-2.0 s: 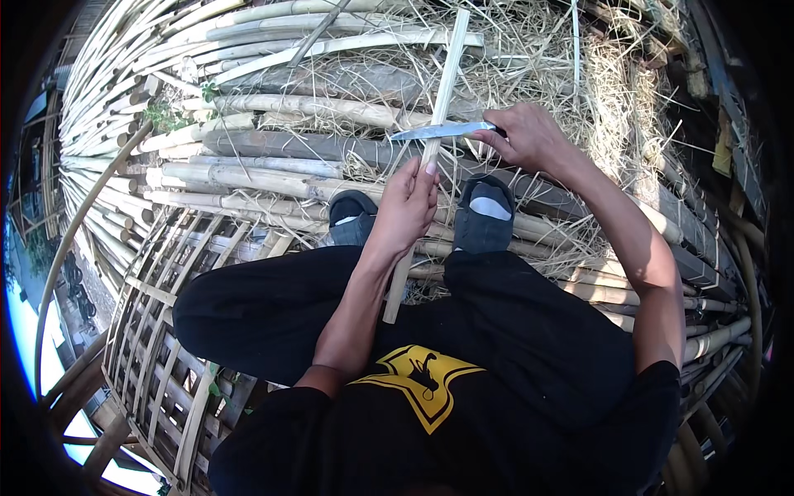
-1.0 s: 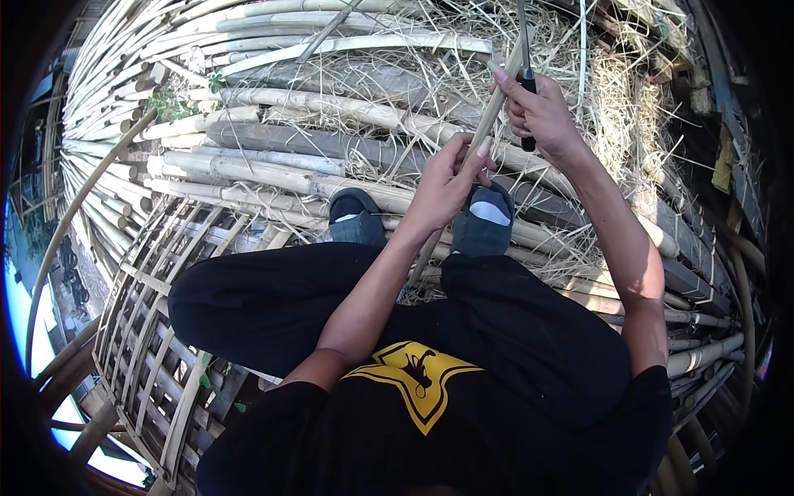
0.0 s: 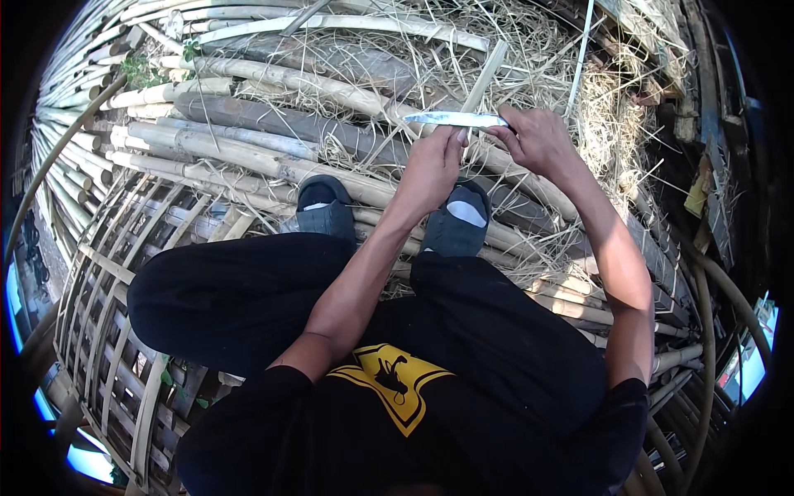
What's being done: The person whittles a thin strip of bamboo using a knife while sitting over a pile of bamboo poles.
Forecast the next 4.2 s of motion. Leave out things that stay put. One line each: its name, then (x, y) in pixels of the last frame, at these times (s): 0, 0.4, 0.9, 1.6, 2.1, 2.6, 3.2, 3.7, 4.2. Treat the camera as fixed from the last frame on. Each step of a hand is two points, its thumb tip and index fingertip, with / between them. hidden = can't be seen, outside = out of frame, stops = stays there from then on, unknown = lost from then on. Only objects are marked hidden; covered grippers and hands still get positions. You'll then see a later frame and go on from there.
thin flat bamboo strip: (455, 135) (453, 139) (444, 142) (435, 145) (447, 146) (440, 154) (437, 146) (434, 135) (468, 126)
knife with black handle: (475, 120) (580, 51) (600, 45) (514, 66) (464, 134) (513, 64) (455, 127) (592, 67) (534, 13)
left hand: (460, 134)/(460, 145) (461, 141)/(458, 153) (453, 142)/(453, 153) (448, 135)/(451, 150) (461, 141)/(462, 155) (457, 140)/(458, 153) (450, 139)/(448, 154) (448, 127)/(454, 144) (455, 164)/(445, 155)
right hand: (498, 112)/(514, 118) (587, 74)/(588, 96) (604, 57)/(603, 80) (529, 81)/(539, 98) (475, 147)/(491, 146) (530, 68)/(542, 88) (472, 135)/(484, 136) (580, 55)/(577, 89) (497, 30)/(501, 63)

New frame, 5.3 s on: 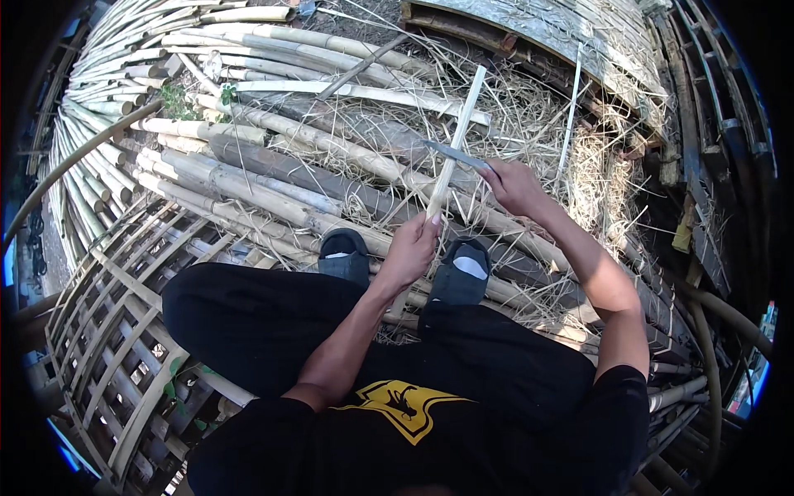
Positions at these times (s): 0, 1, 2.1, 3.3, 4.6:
thin flat bamboo strip: (435, 207) (453, 203) (445, 203) (463, 204) (455, 197)
knife with black handle: (471, 161) (581, 112) (454, 198) (494, 163) (463, 207)
left hand: (439, 218)/(439, 238) (446, 228)/(445, 247) (442, 223)/(435, 236) (457, 225)/(455, 248) (449, 218)/(458, 224)
right hand: (482, 169)/(492, 175) (583, 122)/(587, 133) (467, 205)/(483, 215) (471, 170)/(479, 189) (480, 218)/(487, 215)

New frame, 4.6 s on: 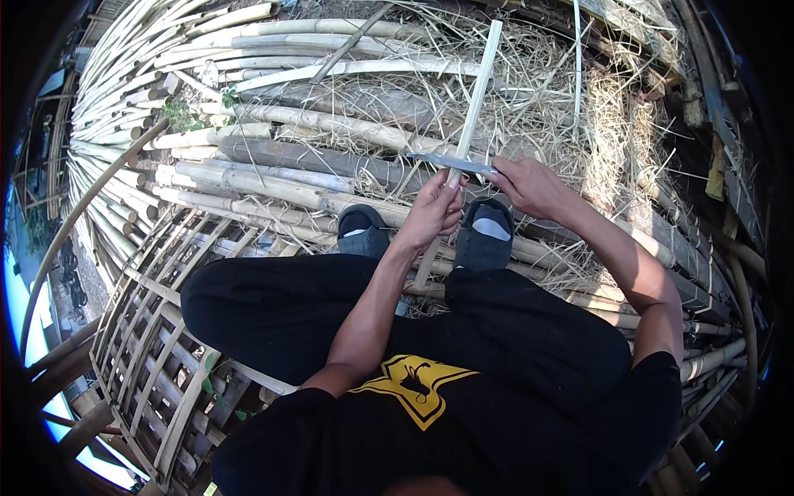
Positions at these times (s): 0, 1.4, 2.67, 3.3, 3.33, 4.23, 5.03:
knife with black handle: (471, 166) (473, 144) (583, 54) (463, 150) (460, 153) (451, 162) (607, 66)
left hand: (456, 180)/(468, 185) (451, 168)/(456, 178) (459, 185)/(464, 191) (462, 171)/(466, 171) (462, 170)/(465, 169) (456, 177)/(448, 177) (456, 195)/(449, 204)
right hand: (491, 176)/(499, 171) (494, 144)/(507, 142) (584, 74)/(587, 97) (483, 158)/(492, 158) (481, 159)/(491, 159) (478, 173)/(491, 176) (600, 80)/(605, 93)

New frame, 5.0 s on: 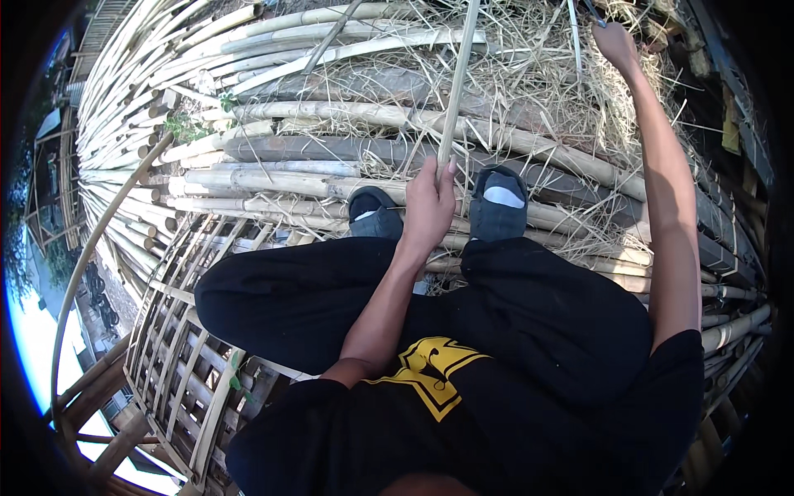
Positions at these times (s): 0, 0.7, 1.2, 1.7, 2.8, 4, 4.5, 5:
thin flat bamboo strip: (449, 130) (464, 144) (448, 155) (451, 152) (447, 147) (450, 133) stops
knife with black handle: (595, 15) (483, 88) (466, 132) (473, 117) (468, 135) (494, 107) (462, 154) (468, 129)
left hand: (454, 166)/(448, 176) (461, 148)/(472, 159) (467, 155)/(462, 159) (470, 165)/(468, 163) (460, 157)/(450, 158) (446, 147)/(464, 156) (444, 151)/(459, 167) (445, 150)/(460, 163)
right hand: (590, 30)/(598, 43) (459, 95)/(468, 110) (478, 143)/(492, 143) (459, 140)/(464, 146) (476, 147)/(492, 148) (507, 116)/(521, 123) (486, 153)/(491, 151) (491, 136)/(503, 137)

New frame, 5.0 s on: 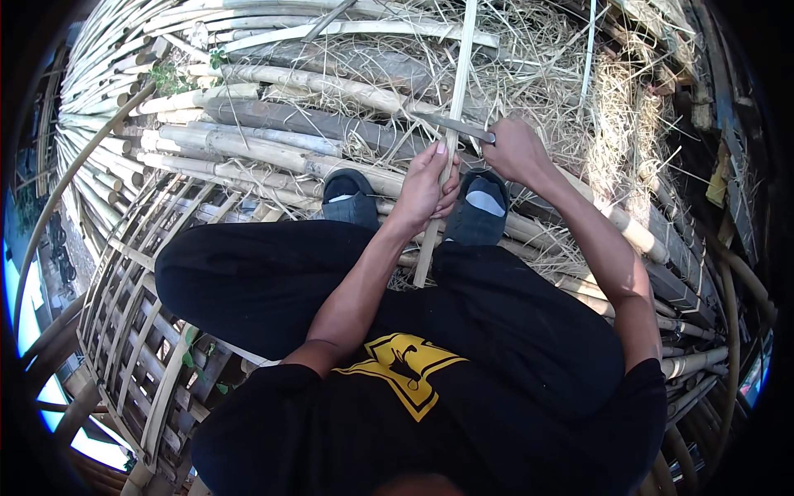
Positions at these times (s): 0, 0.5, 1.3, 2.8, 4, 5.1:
thin flat bamboo strip: (452, 136) (450, 140) (478, 165) (451, 145) (466, 152) (433, 148)
knife with black handle: (469, 130) (489, 87) (558, 59) (479, 138) (506, 92) (505, 54)
left hand: (445, 146)/(457, 162) (441, 153)/(454, 169) (469, 173)/(476, 194) (441, 149)/(450, 171) (461, 157)/(467, 173) (437, 138)/(440, 165)
right hand: (491, 142)/(502, 145) (506, 122)/(514, 124) (558, 80)/(561, 89) (490, 145)/(501, 142) (478, 107)/(491, 132) (530, 66)/(539, 79)

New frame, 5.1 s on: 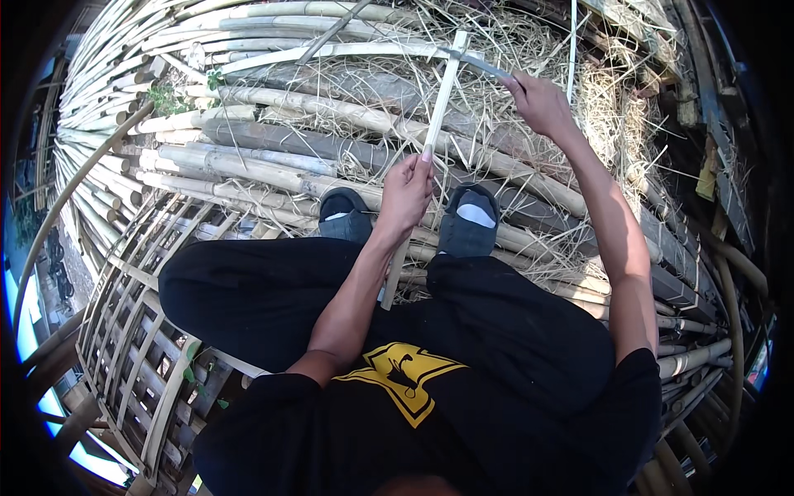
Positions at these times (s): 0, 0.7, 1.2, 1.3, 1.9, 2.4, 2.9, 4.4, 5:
thin flat bamboo strip: (424, 164) (422, 163) (419, 180) (431, 176) (426, 167) (419, 162) (425, 164) (425, 167) (433, 174)
knife with black handle: (491, 69) (448, 144) (547, 64) (622, 66) (470, 132) (586, 50) (460, 135) (503, 92) (589, 50)
left hand: (428, 154)/(431, 180) (429, 160)/(426, 169) (427, 169)/(423, 176) (434, 171)/(431, 178) (428, 164)/(426, 170) (426, 164)/(422, 175) (426, 164)/(420, 176) (428, 165)/(434, 182) (440, 175)/(442, 195)
right hand: (516, 80)/(525, 92) (465, 153)/(481, 156) (553, 82)/(558, 98) (615, 72)/(615, 93) (482, 135)/(498, 137) (591, 67)/(594, 87) (476, 141)/(491, 144) (523, 104)/(535, 120) (596, 63)/(600, 84)

